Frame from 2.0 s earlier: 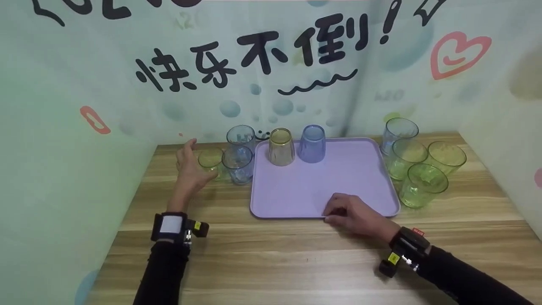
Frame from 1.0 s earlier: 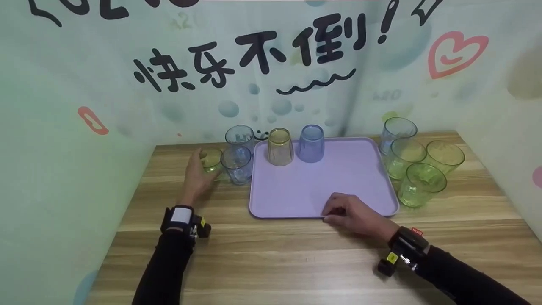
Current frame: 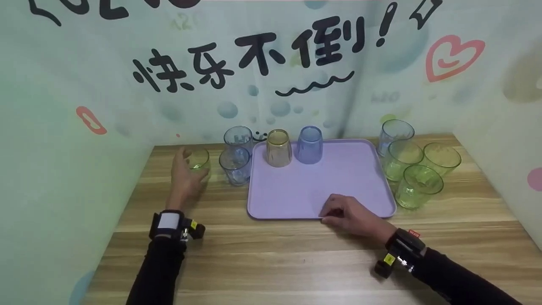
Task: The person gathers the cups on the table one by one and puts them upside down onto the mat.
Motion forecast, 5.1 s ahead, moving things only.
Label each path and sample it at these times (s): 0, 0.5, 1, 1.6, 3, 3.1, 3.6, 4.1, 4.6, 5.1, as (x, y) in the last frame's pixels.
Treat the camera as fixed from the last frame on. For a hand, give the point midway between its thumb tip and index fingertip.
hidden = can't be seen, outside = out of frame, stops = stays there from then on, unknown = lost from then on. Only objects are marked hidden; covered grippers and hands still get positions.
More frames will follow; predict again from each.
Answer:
small green glass: (197, 163) (192, 148) (203, 137) (235, 145) (277, 169) (279, 169) (289, 167) (299, 170) (302, 171) (305, 171)
left hand: (195, 151) (190, 140) (203, 128) (230, 134) (269, 156) (270, 156) (278, 157) (288, 160) (290, 164) (296, 181)
right hand: (321, 214) (322, 214) (322, 214) (322, 214) (321, 199) (323, 192) (324, 171) (313, 166) (310, 169) (315, 167)

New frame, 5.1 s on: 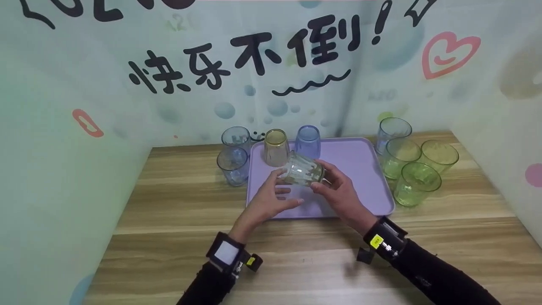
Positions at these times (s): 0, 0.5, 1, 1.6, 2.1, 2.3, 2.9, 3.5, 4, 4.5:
small green glass: (303, 170) (305, 170) (311, 167) (326, 147) (343, 134) (344, 133) (345, 136) (343, 141) (340, 145) (340, 146)
left hand: (294, 180) (297, 212) stops
right hand: (312, 166) (313, 167) (320, 164) (334, 148) (352, 131) (354, 128) (352, 126) (349, 131) (346, 133) (345, 133)

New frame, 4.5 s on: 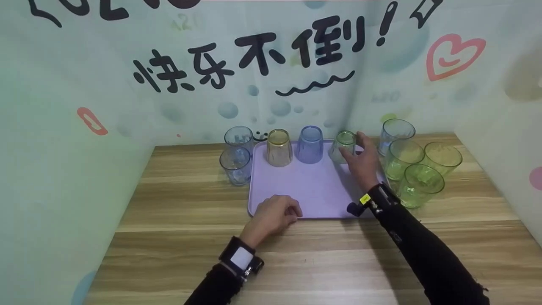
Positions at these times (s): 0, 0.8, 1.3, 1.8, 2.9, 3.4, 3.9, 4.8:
left hand: (296, 211) (296, 211) (296, 210) (296, 211) (297, 211) (297, 211) (291, 199) (234, 154)
right hand: (348, 134) (347, 141) (352, 149) (348, 159) (331, 212) stops

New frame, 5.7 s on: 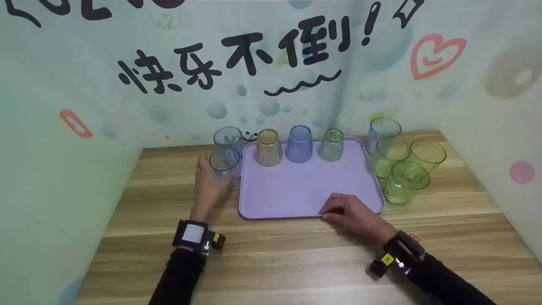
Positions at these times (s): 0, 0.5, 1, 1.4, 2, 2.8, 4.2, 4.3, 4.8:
blue glass: (225, 165) (226, 165) (227, 165) (228, 162) (229, 157) (256, 162) (300, 177) (301, 178) (305, 178)

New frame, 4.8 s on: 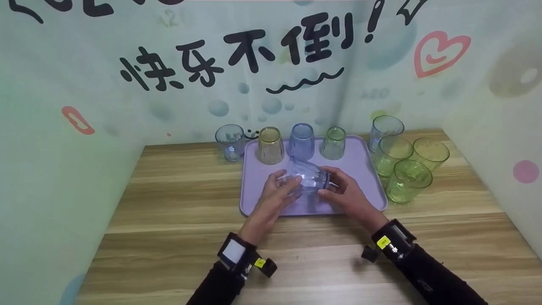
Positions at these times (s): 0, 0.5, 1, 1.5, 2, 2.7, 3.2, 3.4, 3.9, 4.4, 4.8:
blue glass: (307, 176) (309, 172) (314, 169) (305, 163) (285, 163) (270, 167) (265, 168) stops
left hand: (291, 169) (297, 183) (302, 207) stops
right hand: (318, 175) (323, 170) (327, 166) (321, 157) (297, 151) (277, 149) (270, 150) (266, 152) (264, 153) (283, 159) (293, 177)

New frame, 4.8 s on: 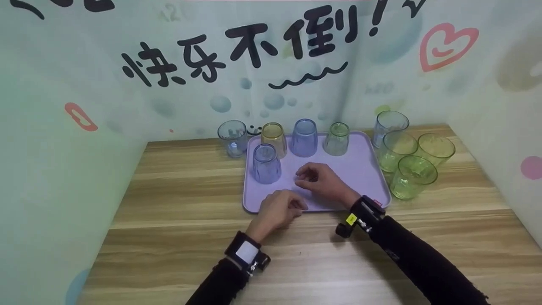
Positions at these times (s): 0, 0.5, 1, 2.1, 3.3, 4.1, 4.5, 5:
left hand: (302, 204) (302, 204) (302, 204) (277, 159) (222, 131) (228, 131) stops
right hand: (295, 173) (309, 198) (314, 205) stops

